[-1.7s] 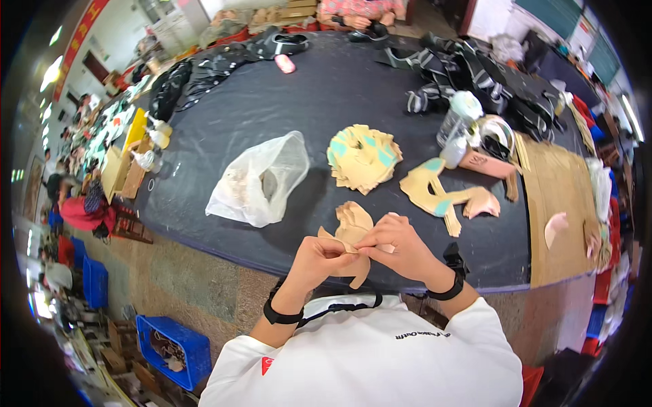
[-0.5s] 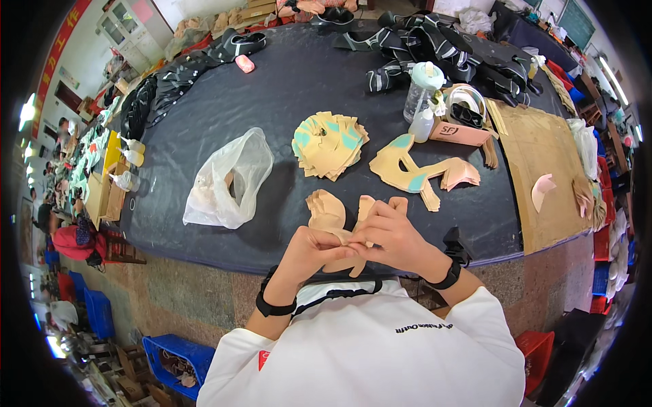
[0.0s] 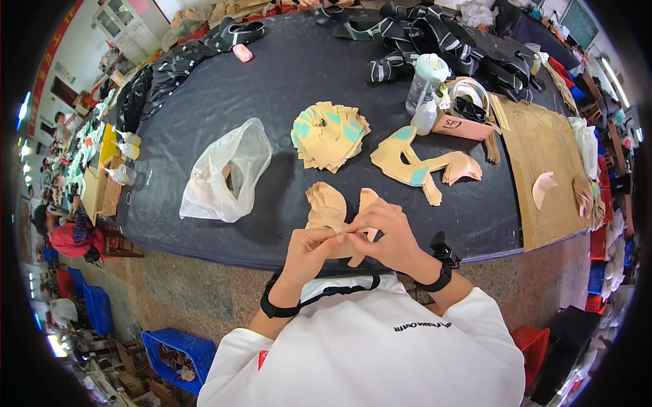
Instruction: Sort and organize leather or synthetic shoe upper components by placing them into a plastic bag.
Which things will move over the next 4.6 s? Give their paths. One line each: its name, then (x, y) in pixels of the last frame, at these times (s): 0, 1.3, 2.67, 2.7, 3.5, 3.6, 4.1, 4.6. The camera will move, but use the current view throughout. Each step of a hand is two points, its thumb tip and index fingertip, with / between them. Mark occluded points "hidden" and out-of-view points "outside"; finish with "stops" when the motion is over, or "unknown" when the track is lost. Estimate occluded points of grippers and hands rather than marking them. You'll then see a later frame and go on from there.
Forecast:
beige shoe upper piece: (347, 242) (375, 240) (371, 197) stops
beige shoe upper piece: (327, 205) (327, 205) (348, 238) (347, 238) (351, 253) (351, 254) (346, 238) (348, 252)
left hand: (342, 237)/(346, 240) (363, 255)/(369, 254) (344, 216)/(347, 235) (347, 215)/(350, 234) (354, 249)/(357, 246) (354, 251)/(358, 246) (355, 256)/(356, 249) (352, 261)/(354, 256)
right hand: (356, 237)/(350, 231) (378, 259)/(369, 249) (359, 236)/(357, 227) (361, 239)/(358, 229) (364, 242)/(357, 236) (364, 247)/(357, 239) (360, 246)/(356, 238) (363, 256)/(360, 247)

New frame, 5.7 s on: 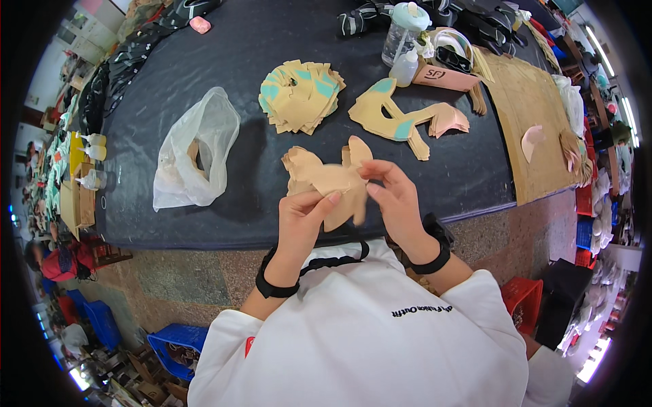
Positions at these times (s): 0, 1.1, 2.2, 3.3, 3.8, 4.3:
beige shoe upper piece: (339, 187) (359, 165) (356, 148) stops
beige shoe upper piece: (303, 166) (303, 166) (319, 162) (323, 187) (327, 194) (332, 199)
left hand: (335, 197)/(341, 192) (328, 197)/(332, 192) (299, 191)/(303, 178) (336, 201)/(331, 207) (337, 203)/(333, 207) (338, 208)/(338, 209)
right hand: (367, 183)/(364, 167) (365, 168)/(360, 156) (348, 152)/(349, 145) (351, 198)/(346, 189) stops

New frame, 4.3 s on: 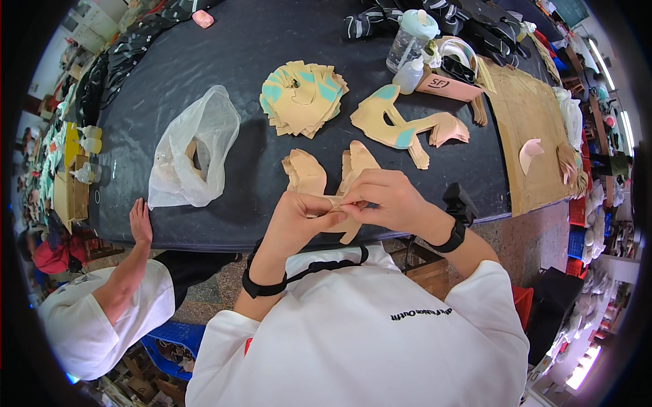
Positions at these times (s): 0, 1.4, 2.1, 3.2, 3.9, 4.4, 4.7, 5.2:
beige shoe upper piece: (338, 212) (343, 188) (365, 216) (362, 166) stops
beige shoe upper piece: (307, 171) (307, 171) (307, 171) (313, 169) (342, 207) (353, 230) (351, 230) (346, 217)
left hand: (340, 217)/(340, 218) (344, 198)/(345, 197) (354, 226)/(359, 227) (305, 205)/(303, 184) (334, 189)/(336, 209) (349, 224)/(351, 218) (349, 228)/(351, 222) (351, 229)/(350, 226)
right hand: (350, 209)/(348, 203) (362, 189)/(345, 184) (371, 223)/(358, 220) (328, 169)/(327, 165) (358, 208)/(353, 201) (369, 220)/(361, 212) (370, 222)/(360, 215) (367, 223)/(361, 218)

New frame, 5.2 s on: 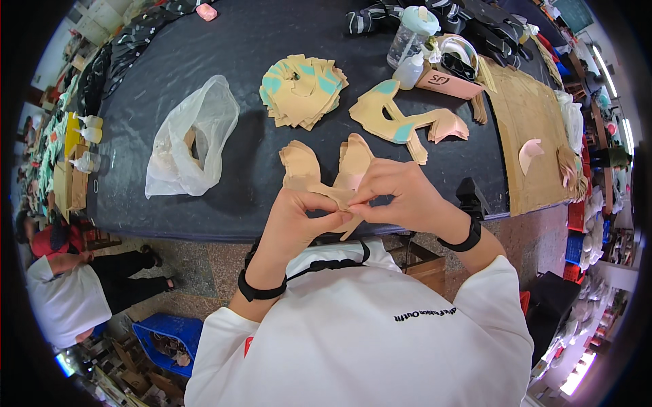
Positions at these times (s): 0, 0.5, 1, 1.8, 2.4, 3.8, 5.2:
beige shoe upper piece: (338, 201) (343, 205) (340, 170) (352, 179) (354, 167) (353, 152) (353, 152)
beige shoe upper piece: (301, 163) (301, 163) (301, 163) (301, 163) (301, 163) (314, 179) (338, 209)
left hand: (346, 218)/(345, 216) (342, 205)/(341, 205) (338, 191)/(339, 180) (340, 199)/(348, 202) (306, 195)/(302, 173) (258, 170)/(283, 178) (346, 211)/(342, 207)
right hand: (361, 213)/(356, 207) (355, 207)/(347, 196) (362, 195)/(348, 185) (359, 205)/(350, 190) (362, 166)/(365, 157) (345, 185)/(347, 177) (358, 206)/(347, 194)

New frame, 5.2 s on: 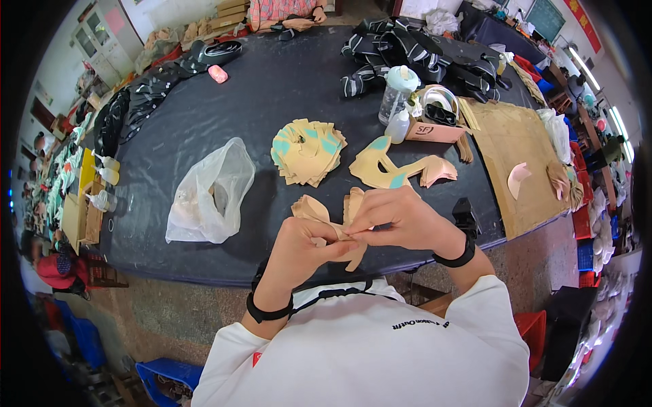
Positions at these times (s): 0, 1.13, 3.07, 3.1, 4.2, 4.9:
beige shoe upper piece: (343, 239) (335, 218) (344, 203) (345, 201) (367, 228) (347, 194)
left hand: (350, 245)/(347, 243) (334, 223)/(339, 223) (326, 223)/(340, 216) (327, 223)/(341, 216) (355, 251)/(362, 253) (309, 249)/(302, 225)
right hand: (359, 239)/(350, 231) (349, 221)/(342, 211) (352, 219)/(335, 206) (351, 221)/(334, 207) (372, 248)/(357, 239) (316, 233)/(318, 228)

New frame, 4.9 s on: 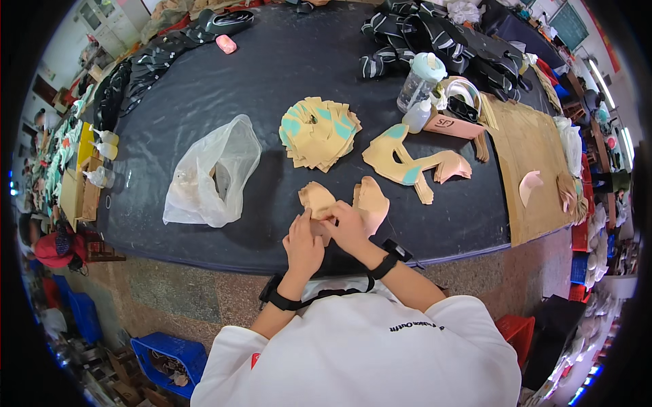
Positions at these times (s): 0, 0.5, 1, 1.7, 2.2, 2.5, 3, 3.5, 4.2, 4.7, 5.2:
beige shoe upper piece: (320, 212) (338, 224) (338, 231) (350, 264) (347, 256) (338, 234) (338, 235) (343, 220) (356, 241) (363, 203) (371, 203)
beige shoe upper piece: hidden (317, 214) (317, 214) (317, 214) (317, 214) (317, 214) (317, 214) (317, 214) (317, 214) (317, 214) (319, 229)
left hand: (314, 239)/(308, 213) (330, 232)/(335, 223) (347, 243)/(342, 238) (351, 246)/(353, 245) (347, 248)/(347, 241) (349, 241)/(346, 233) (337, 224)/(341, 224) (336, 225)/(336, 216) (346, 256)/(353, 250) (304, 238)/(294, 210) (311, 239)/(303, 214)
right hand: (323, 222)/(325, 218) (352, 224)/(353, 218) (353, 234)/(353, 225) (359, 239)/(352, 234) (355, 240)/(349, 233) (352, 239)/(345, 229) (350, 228)/(345, 214) (355, 222)/(340, 216) (362, 260)/(348, 244) (368, 204)/(379, 190) (328, 218)/(330, 216)

